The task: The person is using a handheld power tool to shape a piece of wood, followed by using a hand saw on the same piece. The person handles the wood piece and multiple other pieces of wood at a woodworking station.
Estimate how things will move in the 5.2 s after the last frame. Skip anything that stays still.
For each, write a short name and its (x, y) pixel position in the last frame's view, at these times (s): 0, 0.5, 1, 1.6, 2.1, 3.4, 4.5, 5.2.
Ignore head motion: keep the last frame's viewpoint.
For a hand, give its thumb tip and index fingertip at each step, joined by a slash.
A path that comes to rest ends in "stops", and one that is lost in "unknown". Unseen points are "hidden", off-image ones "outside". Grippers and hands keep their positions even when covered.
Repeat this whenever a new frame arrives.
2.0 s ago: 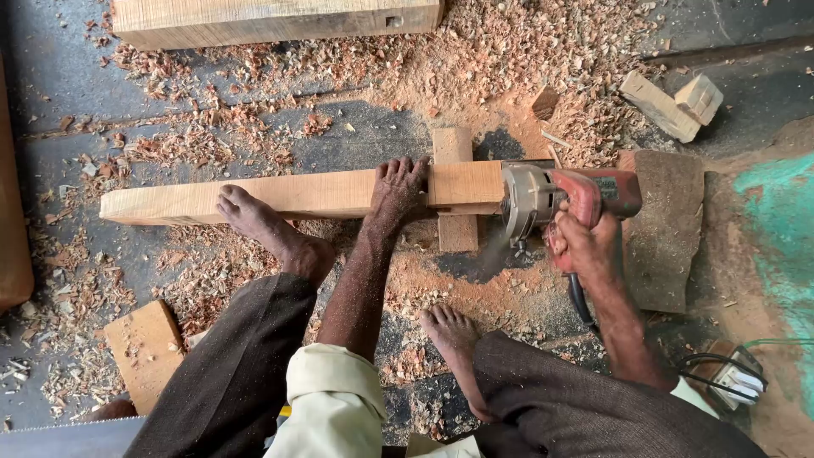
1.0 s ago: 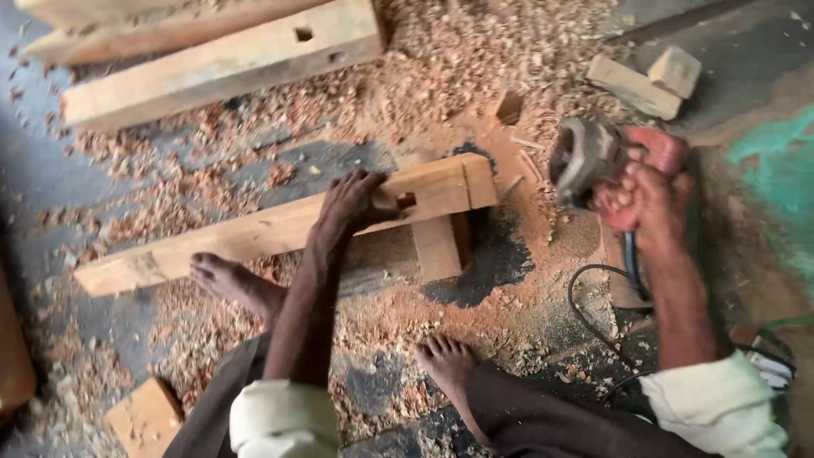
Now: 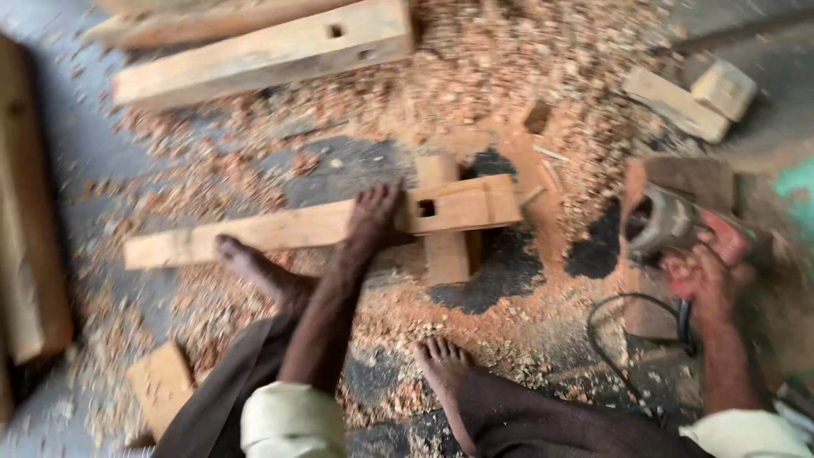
long tapered wooden leg with mortise: (320, 225) (404, 179) (371, 191) (371, 191) (371, 191) (371, 191) (356, 214) (354, 207)
red handheld electric circular saw: (689, 235) hidden hidden hidden (785, 285) stops
hand saw with yellow handle: (141, 416) (141, 416) (141, 416) (205, 436) (270, 225) (800, 317) (545, 216) (546, 283)
left hand: (411, 240)/(399, 174) (235, 231)/(198, 203) outside (303, 347)/(300, 348) (290, 278)/(303, 273) (558, 376)/(551, 335) (498, 220)/(501, 182) (501, 221)/(498, 168)
right hand: (702, 251)/(708, 236) (448, 222)/(446, 202) (306, 297)/(297, 273) (368, 288)/(361, 247) (343, 315)/(324, 297) outside (531, 272)/(534, 279) (554, 349)/(561, 344)

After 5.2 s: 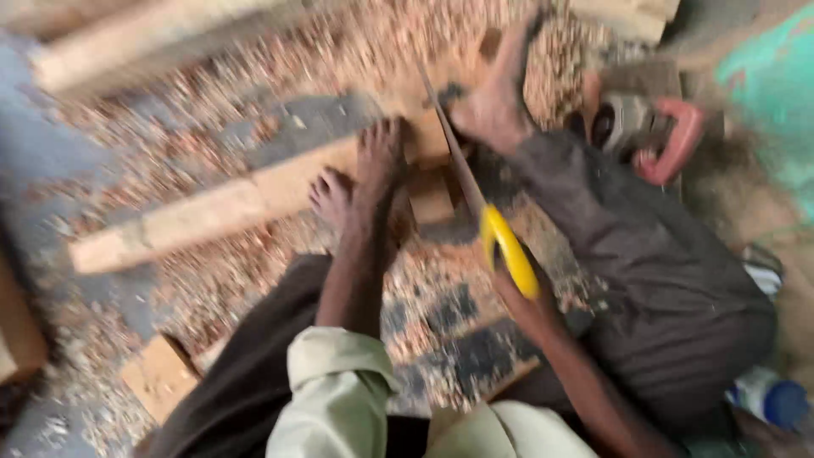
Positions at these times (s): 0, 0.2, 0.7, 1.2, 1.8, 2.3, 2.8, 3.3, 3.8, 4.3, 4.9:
long tapered wooden leg with mortise: (267, 198) (267, 192) (260, 187) (271, 190) (260, 199) (266, 206) (263, 207) (271, 213) (276, 218) (280, 216) (286, 188)
hand saw with yellow handle: (478, 204) (502, 233) (517, 259) (527, 272) (478, 182) (488, 223) (493, 249) (495, 256) (493, 253) (506, 259) (491, 205)
left hand: (420, 164)/(400, 112) (423, 161)/(402, 109) (411, 147)/(396, 104) (419, 155)/(399, 107) (412, 158)/(398, 112) (412, 164)/(393, 123) (405, 171)/(382, 126) (405, 178)/(385, 132) (407, 177)/(387, 135) (406, 173)/(388, 136) (422, 157)/(401, 111)
right hand: (503, 263)/(507, 256) (503, 233)/(507, 240) (506, 267)/(510, 270) (522, 298)/(526, 286) (509, 252)/(516, 233) (486, 246)/(488, 243) (500, 251)/(505, 231) (492, 256)/(497, 239) (495, 262)/(499, 253) (513, 259)/(517, 259) (514, 262)/(517, 249)

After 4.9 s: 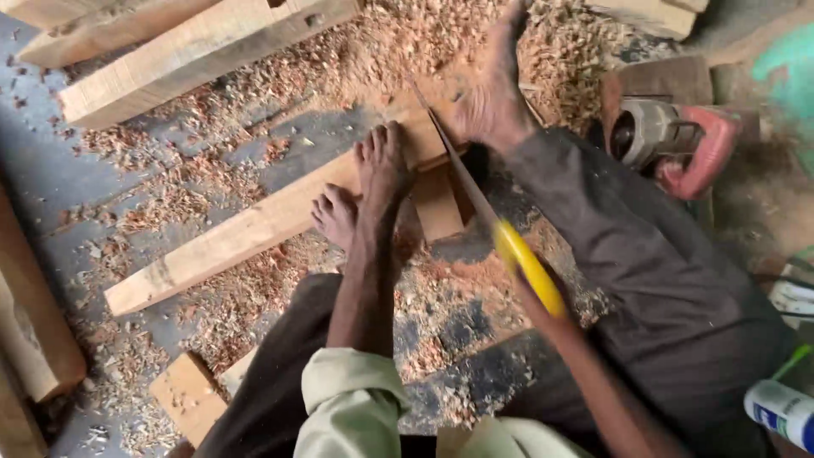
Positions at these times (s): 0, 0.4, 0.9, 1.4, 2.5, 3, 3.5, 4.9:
long tapered wooden leg with mortise: (285, 212) (269, 227) (257, 230) (267, 218) (288, 229) (305, 217) (230, 237) (258, 222)
hand saw with yellow handle: (491, 219) (483, 241) (476, 241) (474, 224) (603, 128) (625, 111) (782, 202) outside
small cube-shaped wood offcut: hidden hidden hidden hidden (448, 137) (448, 137) (448, 137) (494, 91)
left hand: (419, 171)/(394, 128) (404, 171)/(372, 130) (394, 169)/(364, 126) (397, 171)/(372, 122) (415, 192)/(402, 132) (415, 256)/(418, 225) (312, 231)/(281, 187) (325, 222)/(280, 167)
right hand: (516, 278)/(521, 264) (496, 276)/(500, 257) (485, 264)/(490, 255) (482, 250)/(486, 234) (580, 217)/(592, 186) (589, 194)/(596, 160) (756, 224)/(750, 240) (488, 120)/(482, 92)

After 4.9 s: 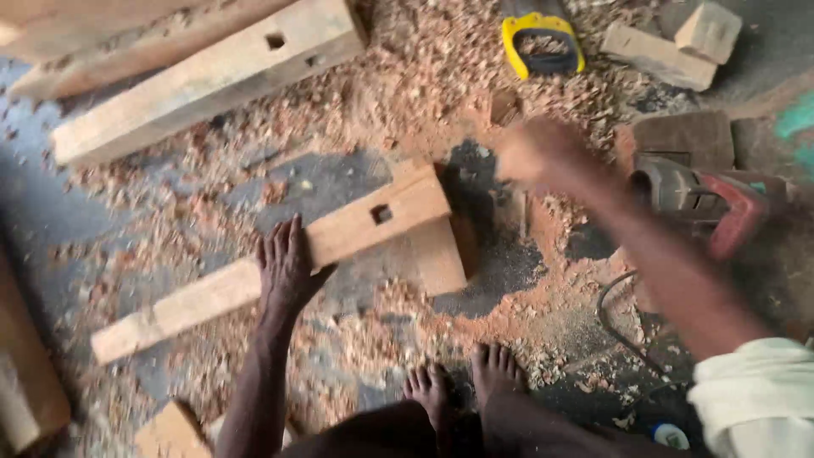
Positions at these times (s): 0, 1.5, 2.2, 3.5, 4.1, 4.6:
long tapered wooden leg with mortise: (270, 267) (306, 231) (264, 262) (278, 242) stops
red handheld electric circular saw: (702, 201) (702, 201) (658, 182) (561, 229) (558, 228) (543, 214)
short rectangular wooden block: (432, 248) (316, 300) (259, 295) stops
small cube-shaped wood offcut: (519, 158) (578, 94) stops
left hand: (336, 267)/(295, 213) (321, 265)/(306, 199) (350, 254)/(339, 204) (408, 242)/(376, 180) stops
right hand: (510, 180)/(506, 152) (345, 319)/(337, 273) (676, 193)/(683, 166) (536, 264)/(536, 221) (513, 280)/(536, 236) (496, 269)/(514, 226)

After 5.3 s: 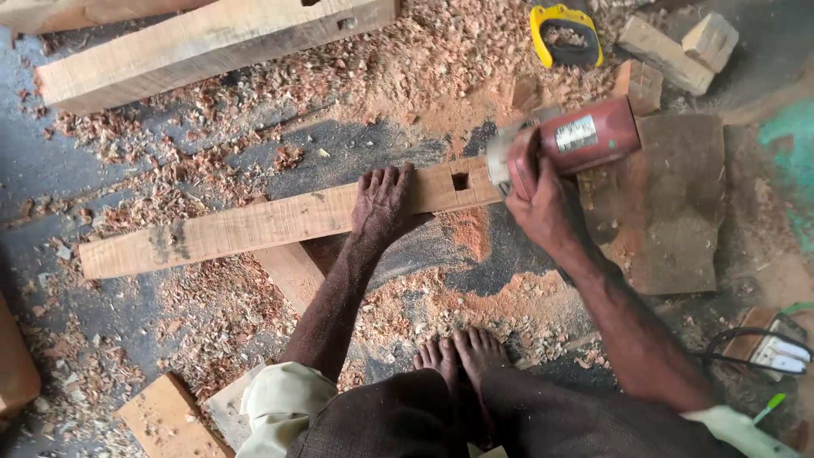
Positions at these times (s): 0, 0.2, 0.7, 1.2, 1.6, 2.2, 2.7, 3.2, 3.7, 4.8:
long tapered wooden leg with mortise: (293, 219) (302, 217) (286, 208) (294, 219) (293, 225) (293, 231) (293, 230) (298, 226) (291, 213) (279, 232)
red handheld electric circular saw: (560, 146) (568, 114) (626, 193) (592, 214) (586, 204) (569, 196) (558, 162) (593, 111) (635, 196) (567, 213)
left hand: (430, 225)/(405, 165) (429, 223)/(407, 162) (395, 209)/(383, 163) (416, 226)/(387, 159) (430, 224)/(401, 163) (433, 227)/(402, 169) (433, 225)/(404, 168) (416, 226)/(397, 166) (414, 220)/(393, 164) (428, 228)/(400, 170)
right hand: (514, 190)/(533, 143) (540, 153)/(559, 103) (615, 214)/(614, 189) (592, 229)/(586, 205) (580, 232)/(575, 218) (529, 247)/(551, 202) (517, 212)/(533, 176) (565, 149)/(577, 111) (635, 213)/(630, 175) (532, 261)/(552, 222)

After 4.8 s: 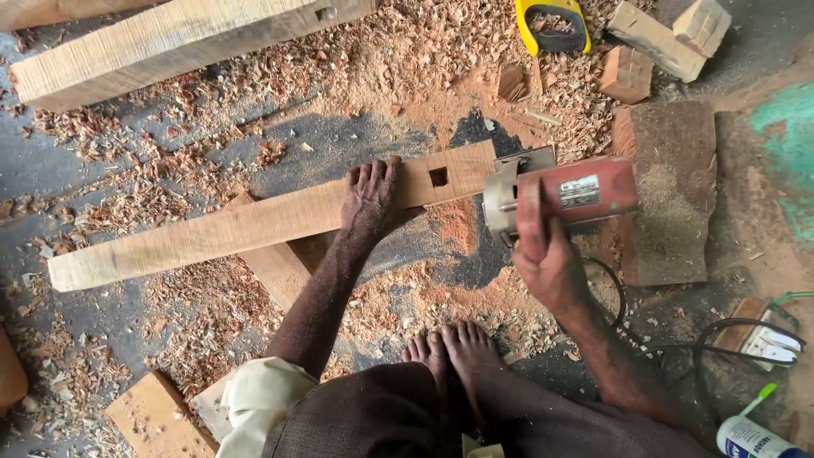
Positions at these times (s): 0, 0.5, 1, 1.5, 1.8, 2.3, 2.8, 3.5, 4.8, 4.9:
long tapered wooden leg with mortise: (273, 220) (274, 216) (283, 215) (270, 199) (284, 208) (274, 217) (276, 216) (279, 216) (313, 246) (306, 245)
red handheld electric circular saw: (557, 196) (547, 175) (536, 112) (605, 180) (591, 204) (567, 214) (567, 204) (551, 176) (687, 188) (684, 179)
left hand: (422, 215)/(393, 157) (424, 217)/(396, 157) (421, 214)/(399, 156) (398, 206)/(389, 152) (413, 228)/(403, 161) (417, 225)/(400, 159) (421, 224)/(402, 157) (426, 222)/(407, 160) (412, 270)/(412, 228) (411, 276)/(411, 231)
right hand: (524, 245)/(543, 205) (501, 227)/(518, 198) (499, 155)/(514, 111) (591, 193)/(591, 176) (593, 217)/(587, 198) (567, 240)/(563, 225) (540, 246)/(550, 223) (504, 228)/(521, 193) (688, 199)/(691, 173) (686, 190)/(686, 178)

